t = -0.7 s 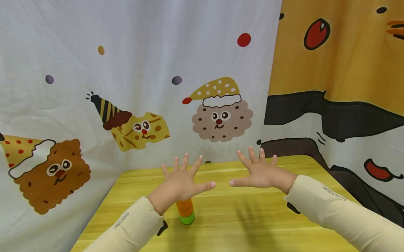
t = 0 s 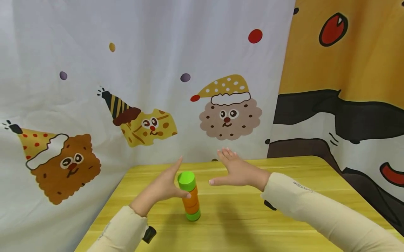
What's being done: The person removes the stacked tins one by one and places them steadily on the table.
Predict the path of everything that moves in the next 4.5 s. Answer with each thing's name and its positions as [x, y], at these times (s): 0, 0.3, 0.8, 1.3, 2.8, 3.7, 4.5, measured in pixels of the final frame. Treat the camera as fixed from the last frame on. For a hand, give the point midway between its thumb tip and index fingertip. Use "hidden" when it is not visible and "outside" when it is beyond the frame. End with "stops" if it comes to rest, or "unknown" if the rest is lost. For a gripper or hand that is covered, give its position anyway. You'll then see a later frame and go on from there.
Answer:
green round tin: [186, 181] [186, 181] [186, 181] [186, 180] [194, 174] [206, 183] [209, 199]
left hand: [187, 176] [185, 179] [188, 186] [190, 187] stops
right hand: [215, 166] [201, 170] [190, 176] [187, 179] [195, 171] [208, 180] [211, 198]

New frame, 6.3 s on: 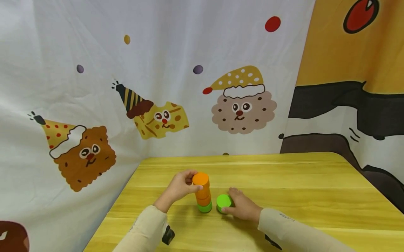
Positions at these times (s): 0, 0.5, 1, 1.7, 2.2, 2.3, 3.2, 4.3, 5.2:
orange round tin: [201, 182] [201, 182] [201, 182] [201, 181] [201, 180] [201, 179] [214, 177] [241, 183] [242, 194]
left hand: [202, 181] [200, 182] [202, 187] stops
right hand: [224, 202] [212, 182] [204, 180] unknown

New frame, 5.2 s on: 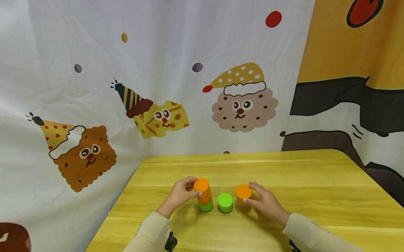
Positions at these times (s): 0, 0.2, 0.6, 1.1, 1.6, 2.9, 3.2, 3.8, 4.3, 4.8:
orange round tin: [244, 193] [243, 196] [244, 198] [244, 200] [242, 201] [244, 204] stops
left hand: [201, 187] [201, 187] [202, 187] [202, 187] [202, 187] [202, 187] [200, 188] [202, 194] stops
right hand: [247, 193] [247, 195] [246, 197] [246, 199] [245, 199] [246, 195] [240, 187] [220, 185] unknown

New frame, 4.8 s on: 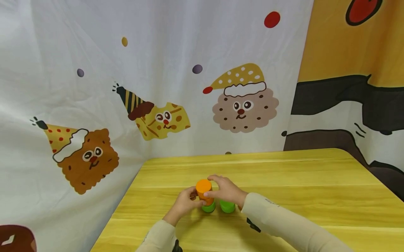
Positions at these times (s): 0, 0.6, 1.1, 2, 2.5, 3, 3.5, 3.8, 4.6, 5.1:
orange round tin: [204, 188] [204, 188] [204, 188] [212, 179] [225, 179] [237, 180] [249, 182] [255, 184] [264, 193] [263, 198]
right hand: [206, 186] [205, 187] [205, 187] [214, 177] [226, 177] [239, 179] [251, 181] [257, 184] [267, 192] [266, 198]

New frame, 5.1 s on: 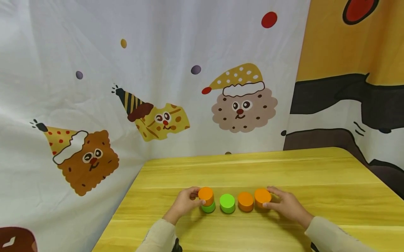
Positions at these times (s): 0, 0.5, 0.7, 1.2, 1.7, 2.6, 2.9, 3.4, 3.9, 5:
orange round tin: [206, 196] [206, 196] [206, 196] [206, 196] [206, 196] [206, 195] [206, 195] [206, 195] [206, 195] [214, 187]
left hand: [206, 197] [206, 197] [206, 197] [206, 197] [206, 197] [207, 204] stops
right hand: [266, 197] [267, 199] [267, 199] [268, 199] [266, 192] [213, 191] [209, 193] [207, 195] [207, 194] [214, 185]

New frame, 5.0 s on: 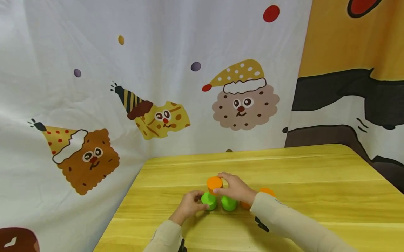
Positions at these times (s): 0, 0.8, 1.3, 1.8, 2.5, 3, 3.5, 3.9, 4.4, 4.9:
orange round tin: [215, 185] [237, 182] [251, 182] [267, 182] [282, 184] [284, 191] [286, 194] [285, 196] stops
right hand: [216, 184] [238, 180] [252, 181] [269, 179] [283, 183] [286, 189] [287, 194] [287, 196] stops

